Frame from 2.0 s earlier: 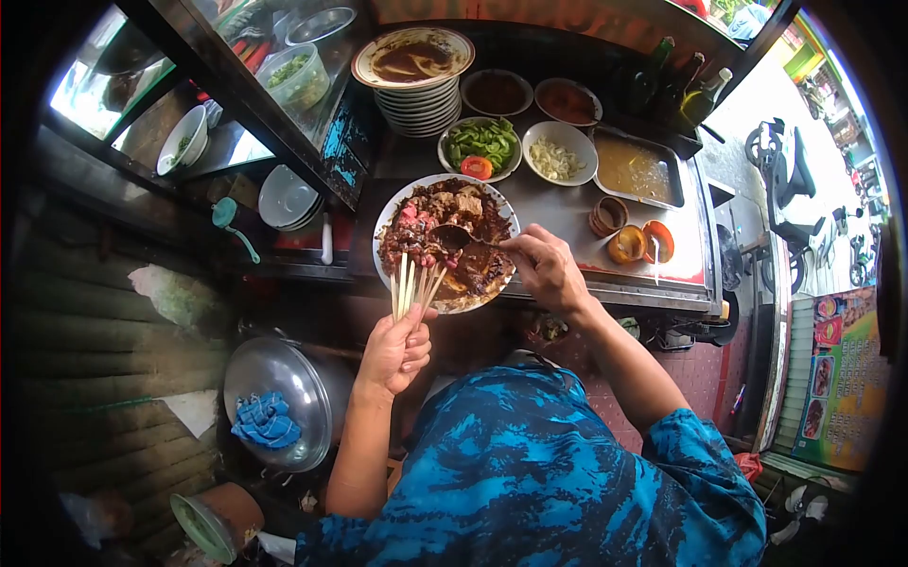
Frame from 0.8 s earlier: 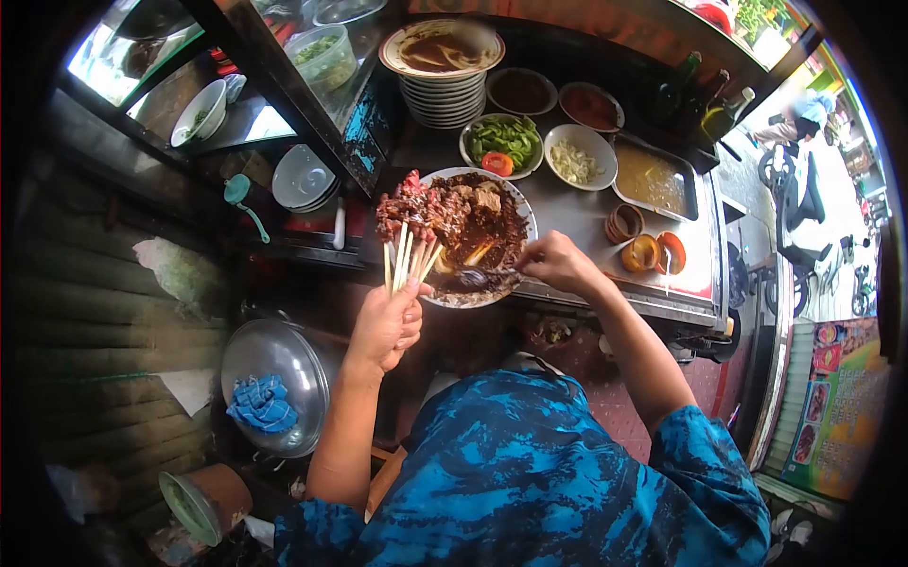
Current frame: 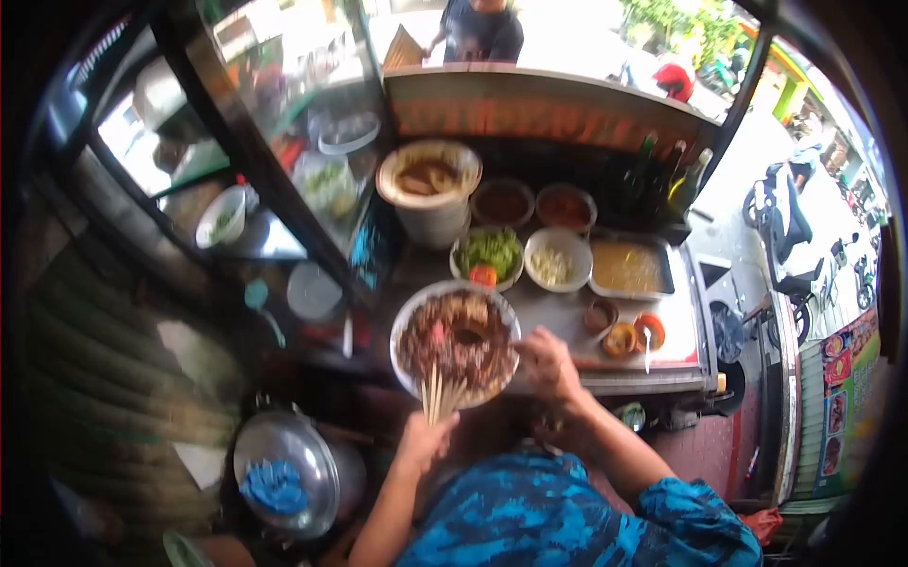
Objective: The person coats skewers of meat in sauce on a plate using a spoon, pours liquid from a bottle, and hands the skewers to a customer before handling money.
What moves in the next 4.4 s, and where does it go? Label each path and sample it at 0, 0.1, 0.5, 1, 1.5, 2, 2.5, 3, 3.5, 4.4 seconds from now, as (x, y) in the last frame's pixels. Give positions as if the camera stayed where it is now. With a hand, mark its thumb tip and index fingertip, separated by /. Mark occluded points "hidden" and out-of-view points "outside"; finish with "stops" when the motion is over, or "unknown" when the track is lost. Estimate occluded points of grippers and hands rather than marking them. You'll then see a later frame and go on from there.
bunch of meat skewers: (443, 364) (440, 366) (447, 368) (420, 357) (437, 368) (441, 370) (444, 373) (436, 372) (437, 371) (455, 365)
metal sauce spoon: (497, 340) (502, 339) (523, 326) (481, 347) (491, 342) (480, 334) (499, 329) (484, 337) (490, 338) (525, 320)
left hand: (457, 416)/(453, 422) (449, 416)/(424, 408) (447, 415)/(430, 418) (424, 405)/(411, 406) (438, 415)/(423, 413) (438, 411)/(419, 407) (409, 393)/(402, 402) (424, 401)/(410, 408) (423, 394)/(417, 406) (468, 399)/(480, 402)
right hand: (522, 350)/(515, 343) (531, 347)/(522, 342) (550, 328)/(545, 326) (499, 345)/(484, 346) (524, 344)/(518, 341) (508, 349)/(499, 338) (527, 339)/(521, 334) (515, 345)/(507, 338) (521, 345)/(516, 340) (555, 331)/(550, 325)

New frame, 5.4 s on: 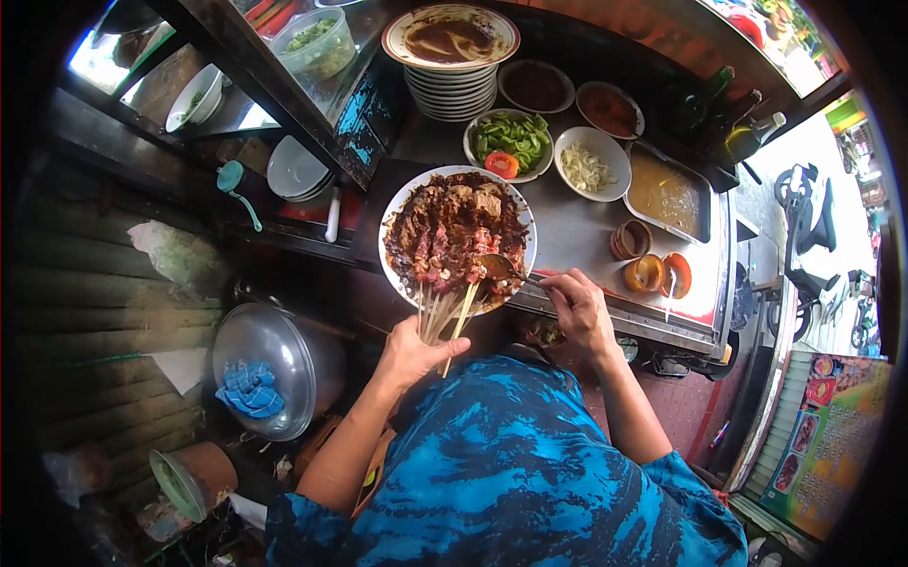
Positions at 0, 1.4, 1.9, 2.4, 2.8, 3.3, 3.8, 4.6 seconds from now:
bunch of meat skewers: (448, 275) (420, 253) (428, 258) (392, 250) (385, 237) (421, 261) (439, 277) (432, 264)
metal sauce spoon: (521, 276) (504, 267) (445, 249) (526, 251) (469, 236) (496, 258) (452, 227) (551, 235)
left hand: (463, 340)/(440, 323) (419, 298)/(433, 313) (429, 301)/(447, 316) (388, 300)/(405, 316) (375, 287)/(393, 304) (420, 306)/(436, 323) (448, 329)/(443, 333) (413, 310)/(404, 317)
right hand: (555, 291)/(548, 284) (540, 272)/(533, 265) (486, 264)/(474, 249) (559, 256)/(555, 256) (494, 238)/(486, 231) (536, 268)/(529, 261) (495, 244)/(482, 230) (584, 249)/(579, 244)

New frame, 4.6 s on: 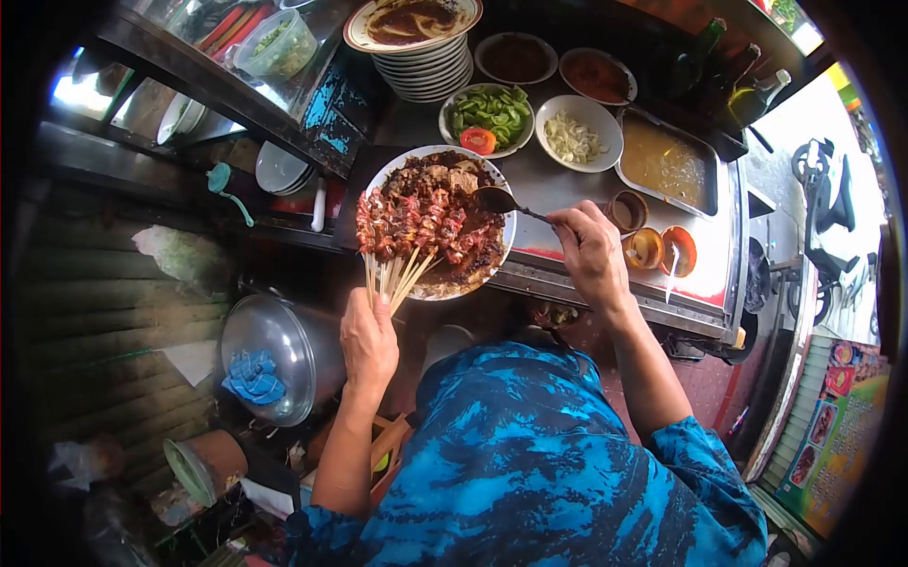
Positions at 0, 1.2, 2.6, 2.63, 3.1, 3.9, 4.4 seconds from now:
bunch of meat skewers: (402, 247) (406, 243) (392, 224) (389, 224) (372, 214) (420, 247) (429, 255)
metal sauce spoon: (522, 210) (499, 227) (500, 174) (505, 187) (445, 259) (458, 203) (487, 204)
left hand: (383, 295)/(376, 302) (403, 310)/(398, 314) (390, 293)/(385, 306) (388, 292)/(383, 306) (347, 265)/(370, 289) (403, 286)/(420, 307) (392, 321)/(374, 292)
right hand: (560, 223)/(555, 218) (535, 230)/(523, 223) (546, 194)/(534, 182) (546, 201)/(534, 191) (479, 251)/(472, 242) (509, 222)/(491, 208) (522, 218)/(518, 211)

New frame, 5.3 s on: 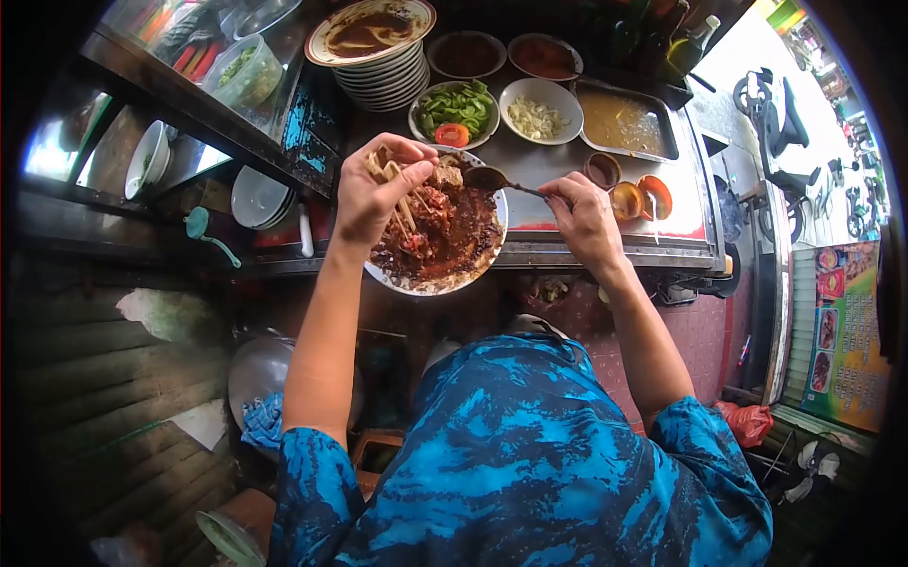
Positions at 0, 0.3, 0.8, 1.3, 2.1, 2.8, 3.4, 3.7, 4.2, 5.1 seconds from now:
bunch of meat skewers: (407, 213) (408, 212) (378, 204) (402, 227) (367, 185) (397, 177) (400, 200) (395, 233) (395, 238) (376, 241)
metal sauce spoon: (514, 186) (509, 201) (470, 251) (439, 199) (442, 212) (419, 170) (472, 200) (484, 226) (439, 212) (427, 243)
left hand: (428, 161)/(424, 156) (420, 151)/(408, 180) (328, 151)/(323, 201) (356, 178)/(359, 220) (320, 99)/(324, 143) (334, 92)/(343, 130) (366, 131)/(371, 174) (321, 184)/(337, 230) (339, 199)/(352, 242) (289, 210)/(318, 241)
right hand: (552, 195)/(546, 189) (543, 201)/(537, 199) (510, 232)/(502, 230) (485, 220)/(471, 205) (460, 214)/(449, 212) (479, 174)/(462, 165) (527, 198)/(509, 190) (517, 228)/(506, 223) (484, 224)/(471, 214) (473, 264)/(461, 250)

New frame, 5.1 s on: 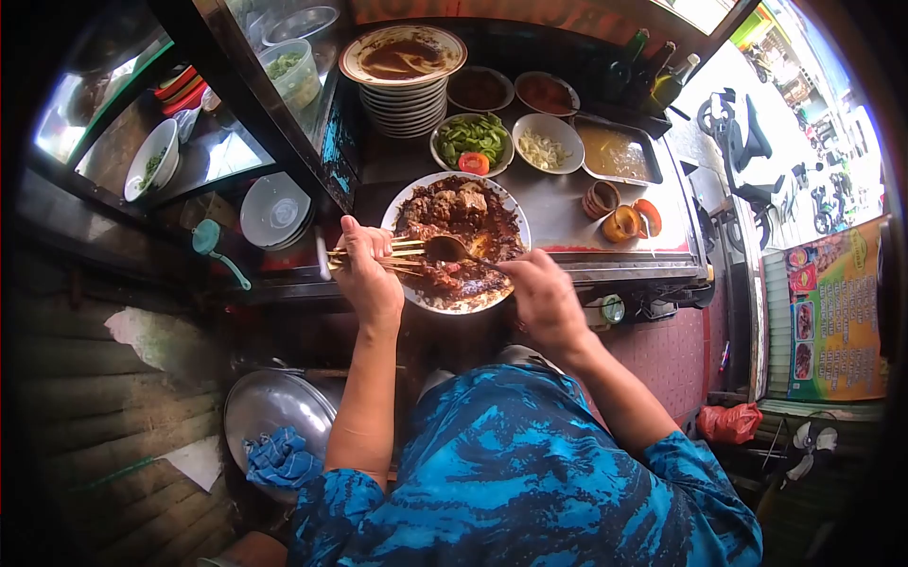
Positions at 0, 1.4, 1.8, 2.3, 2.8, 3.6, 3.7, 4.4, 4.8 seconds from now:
bunch of meat skewers: (417, 259) (414, 255) (438, 260) (490, 244) (549, 153) (548, 96) (547, 95) outside (417, 20)
metal sauce spoon: (475, 259) (519, 266) (523, 283) (543, 288) (571, 232) (550, 194) (550, 194) (556, 185) (556, 185)
white plate of dark sauce: (455, 242) (455, 242) (459, 241) (481, 244) (522, 180) (530, 142) stops
left hand: (343, 219)/(370, 254) (322, 222)/(356, 249) (360, 213)/(382, 256) (426, 184)/(446, 234) (492, 82)/(502, 140) (456, 32)/(474, 80) (448, 31)/(469, 76) outside outside
right hand: (519, 277)/(508, 265) (550, 277)/(540, 265) (530, 255)/(521, 249) (543, 255)/(538, 251) (584, 214)/(581, 207) (565, 184)/(561, 180) (563, 188)/(559, 184) (577, 208)/(585, 192) (598, 264)/(597, 275)

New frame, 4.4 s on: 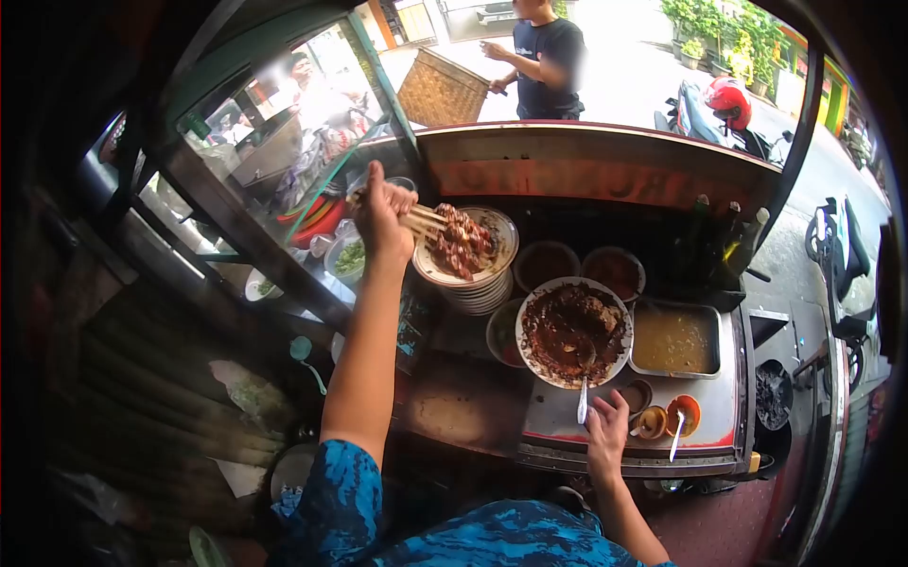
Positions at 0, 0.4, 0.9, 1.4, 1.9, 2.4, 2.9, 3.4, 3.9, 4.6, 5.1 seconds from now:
left hand: (371, 163)/(378, 205) (408, 160)/(408, 192) (429, 201)/(406, 204) (420, 354)/(392, 343) (579, 533)/(580, 526) (583, 524)/(583, 523) (584, 518)/(586, 518) (582, 517)/(590, 510) (579, 514)/(580, 513) (532, 524)/(526, 515) (521, 534)/(518, 532)
right hand: (594, 410)/(613, 391) (594, 466)/(592, 474) (621, 507)/(633, 493) (624, 493)/(632, 472) (618, 545)/(624, 534) (626, 500)/(632, 487) (652, 491)/(651, 479) (614, 531)/(623, 503) (607, 535)/(602, 523) (610, 500)/(604, 492) (583, 513)/(574, 495)

